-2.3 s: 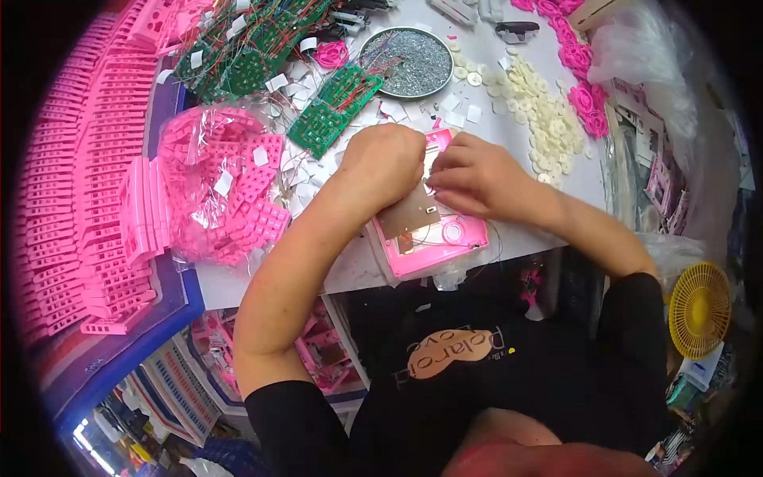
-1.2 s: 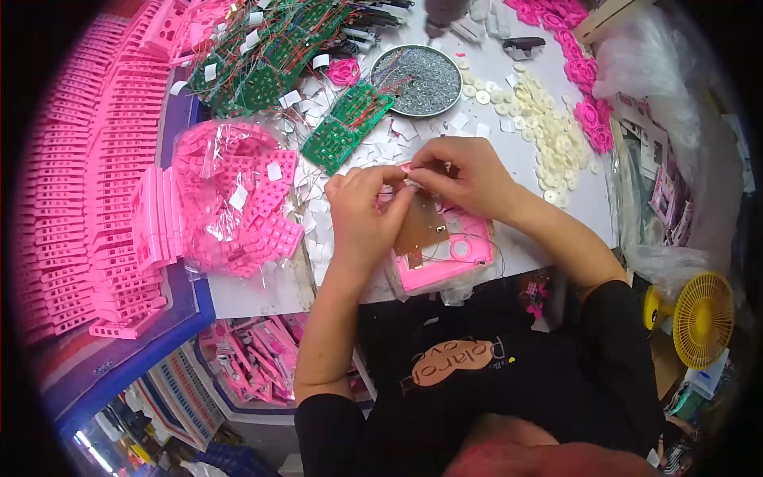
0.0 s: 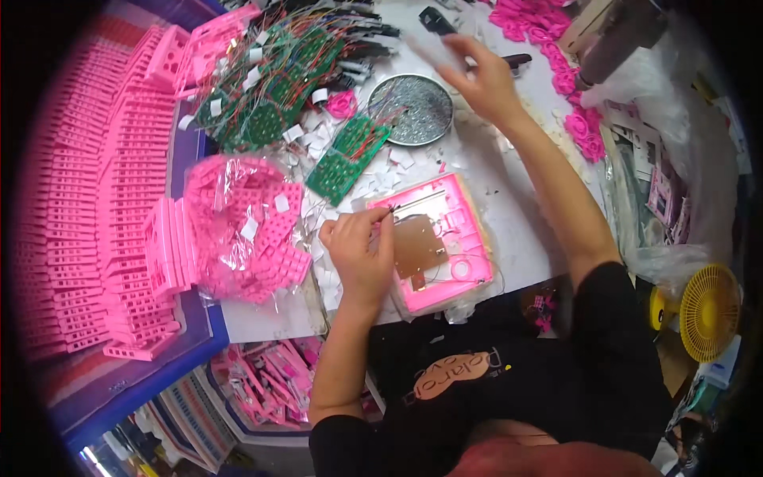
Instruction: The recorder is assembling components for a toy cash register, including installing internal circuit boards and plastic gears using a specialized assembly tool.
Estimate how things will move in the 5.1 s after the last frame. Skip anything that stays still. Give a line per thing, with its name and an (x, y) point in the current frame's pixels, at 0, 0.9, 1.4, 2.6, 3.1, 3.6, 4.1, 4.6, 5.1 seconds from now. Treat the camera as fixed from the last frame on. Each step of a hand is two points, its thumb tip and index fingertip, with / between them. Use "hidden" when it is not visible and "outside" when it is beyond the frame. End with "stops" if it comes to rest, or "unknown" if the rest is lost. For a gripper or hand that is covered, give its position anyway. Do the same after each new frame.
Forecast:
electric screwdriver: (622, 38) (622, 38) (622, 38) (428, 28) (637, 144) (606, 237) (559, 231) (558, 256) (542, 284)
gray plastic motor module: (441, 55) (417, 246) (413, 249) (420, 243) (428, 237) (436, 230) (427, 247) stops
left hand: (389, 221)/(386, 217) (403, 239)/(407, 233) (410, 237)/(405, 232) (413, 121)/(407, 123) (458, 204)/(443, 203) (439, 262)/(435, 250) (419, 271)/(404, 246) (421, 269)/(407, 247) (427, 272)/(408, 252)
right hand: (439, 72)/(444, 46) (452, 250)/(425, 231) (446, 257)/(437, 239) (415, 21)/outside (570, 169)/(556, 126) (480, 294)/(491, 242) (439, 269)/(449, 228) (441, 274)/(445, 247) (424, 292)/(429, 269)

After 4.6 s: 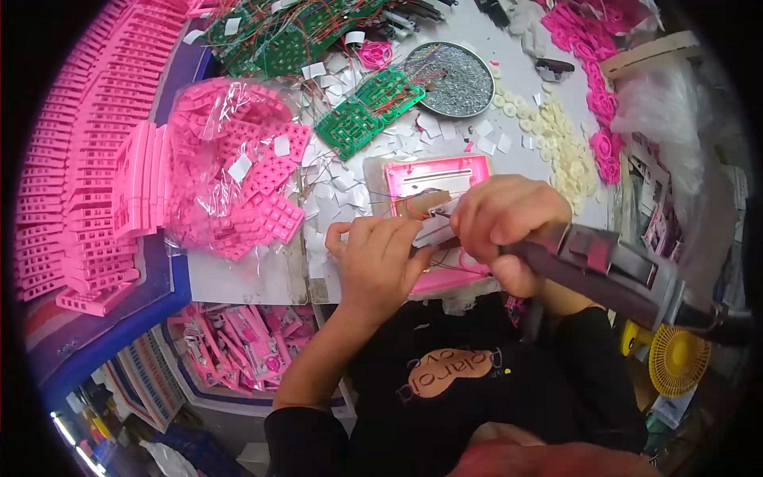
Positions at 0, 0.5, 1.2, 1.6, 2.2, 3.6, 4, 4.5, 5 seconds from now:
pink toy panel with circuit board: (439, 224) (439, 224) (439, 224) (439, 224) (439, 224) (439, 224) (439, 224) (439, 224) (249, 363)
electric screwdriver: (590, 268) (569, 293) (609, 15) (609, 15) (609, 15) (646, 178) (635, 155) (541, 123) (584, 36)
gray plastic motor module: (435, 228) (434, 229) (441, 176) (443, 180) (433, 174) (521, 173) (506, 172) hidden hidden
left hand: (426, 250)/(419, 224) (432, 255)/(420, 229) (419, 229)/(386, 185) (428, 225)/(420, 182) (420, 206)/(417, 184) (471, 203)/(470, 199) (459, 190)/(456, 172) (454, 193)/(449, 165) (247, 345)/(211, 293)
right hand: (482, 264)/(497, 234) (460, 281)/(474, 256) (463, 186)/(461, 174) (464, 189)/(462, 142) (461, 192)/(445, 166) (561, 204)/(550, 121) (518, 161)/(518, 109) (454, 145)/(460, 127) (594, 93)/(587, 79)

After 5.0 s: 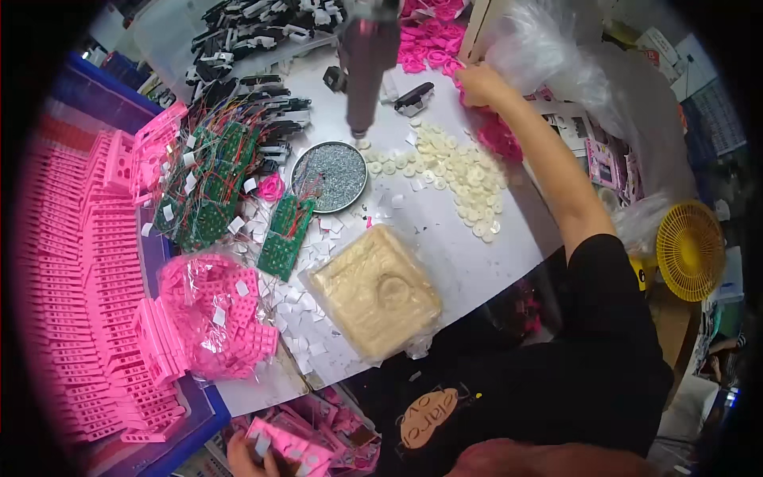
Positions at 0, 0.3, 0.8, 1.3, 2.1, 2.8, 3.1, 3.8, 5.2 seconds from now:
dark pink plastic knob: hidden (433, 117) (401, 307) (391, 291) stops
pink toy panel: hidden hidden hidden hidden hidden (151, 334) (288, 324) (336, 282) (347, 318)
printed Hello Kitty face card: hidden hidden hidden hidden hidden hidden (588, 135) (356, 307) (355, 334)
left hand: (277, 432)/(237, 403) (374, 357)/(351, 335) (398, 300)/(399, 292) (413, 333)/(401, 304) (158, 327)/(147, 329) (130, 369)/(105, 360) (278, 373)/(253, 341) (312, 333)/(289, 315) (290, 327)/(281, 311)
right hand: (466, 88)/(455, 79) (432, 129)/(428, 112) (399, 290)/(394, 279) (397, 273)/(401, 267) (408, 281)/(410, 268) (562, 132)/(571, 120) (604, 135)/(592, 129) (386, 315)/(367, 270) (402, 344)/(369, 309)

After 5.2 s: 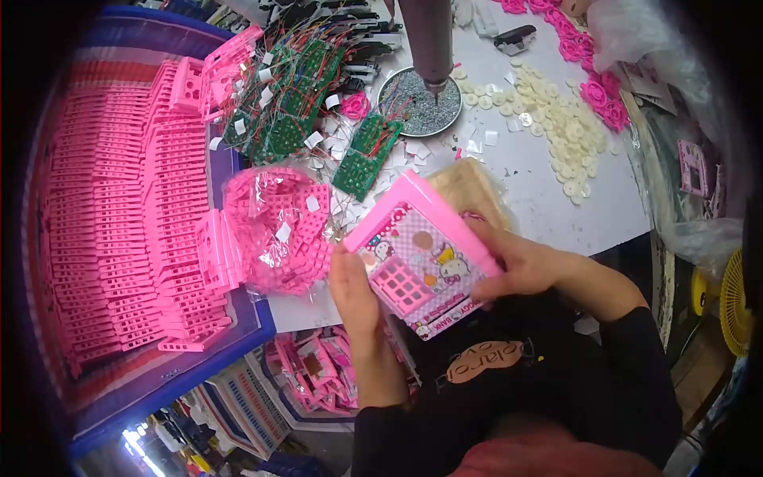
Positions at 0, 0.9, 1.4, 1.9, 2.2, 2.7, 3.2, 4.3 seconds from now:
pink toy panel: (420, 250) (438, 215) (438, 228) (452, 228) stops
printed Hello Kitty face card: (423, 270) (438, 232) hidden hidden hidden hidden hidden hidden
small white plastic gear: hidden hidden hidden hidden (508, 112) (490, 163) (465, 226) (468, 231)
left hand: (356, 250)/(349, 233) (343, 222)/(367, 237) (368, 245)/(374, 224) (435, 281)/(433, 240) (467, 279)/(464, 248) (450, 221)/(440, 212) (468, 252)/(461, 241) (434, 106)/(426, 105)
right hand: (471, 291)/(444, 245) (485, 273)/(472, 203) (483, 209)/(463, 185) (487, 245)/(469, 191) (510, 122)/(506, 110) (477, 158)/(470, 149) (471, 223)/(472, 211) (500, 188)/(505, 162)

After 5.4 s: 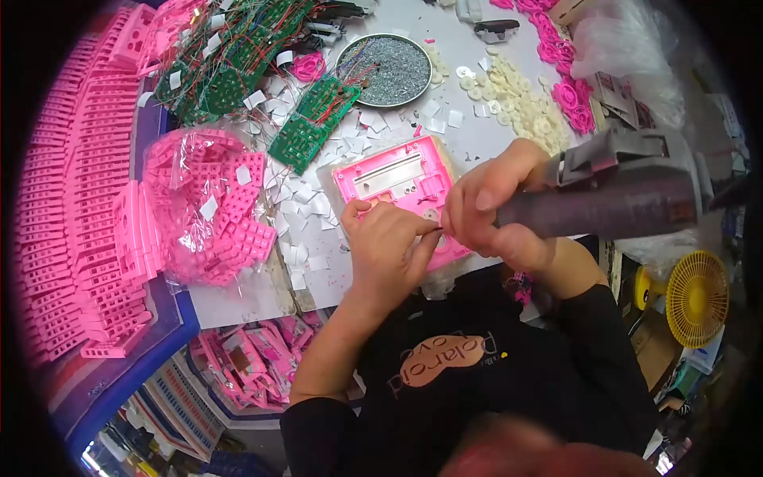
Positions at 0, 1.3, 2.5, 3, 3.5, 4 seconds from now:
electric screwdriver: (602, 197) (579, 179) (541, 5) outside outside outside
pink button keypad: hidden hidden hidden (342, 241) (383, 221) hidden
left hand: (434, 235)/(429, 230) (424, 250)/(430, 224) (221, 202)/(215, 199) (310, 242)/(328, 240) (381, 258)/(377, 242) (309, 165)/(294, 155)
right hand: (483, 245)/(482, 189) (474, 209)/(479, 167) (489, 50)/(517, 2) (389, 240)/(366, 229) (386, 206)/(383, 197) (413, 289)/(379, 218)

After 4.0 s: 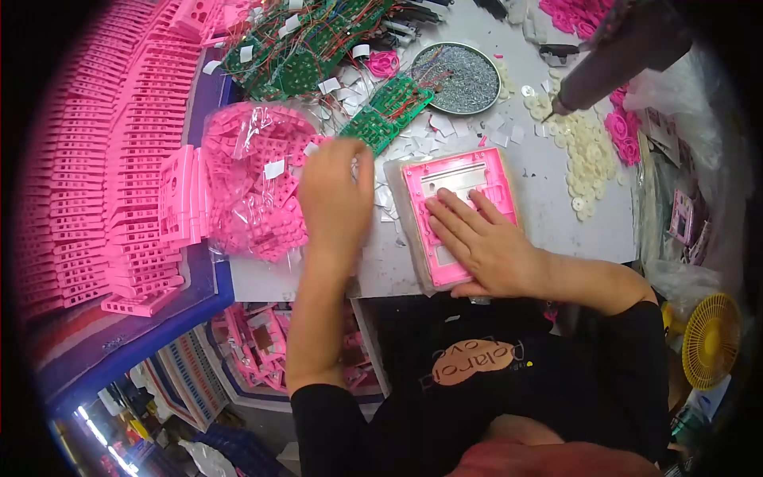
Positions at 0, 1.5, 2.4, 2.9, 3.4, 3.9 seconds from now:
green and brown wired circuit board: (367, 131) (296, 127) (251, 104) (403, 176) (389, 218) (394, 226)
green wired circuit board: (403, 100) (336, 120) (344, 125) stops
left hand: (375, 159)/(361, 148) (298, 126)/(288, 136) (233, 86)/(224, 112) (367, 253)/(336, 214) (367, 221)/(366, 181) (381, 227)/(388, 199)
right hand: (456, 293)/(435, 219) (457, 287)/(431, 219) (432, 234)/(421, 221) (431, 198)/(390, 179) (462, 185)/(450, 202) (450, 216)/(431, 220)

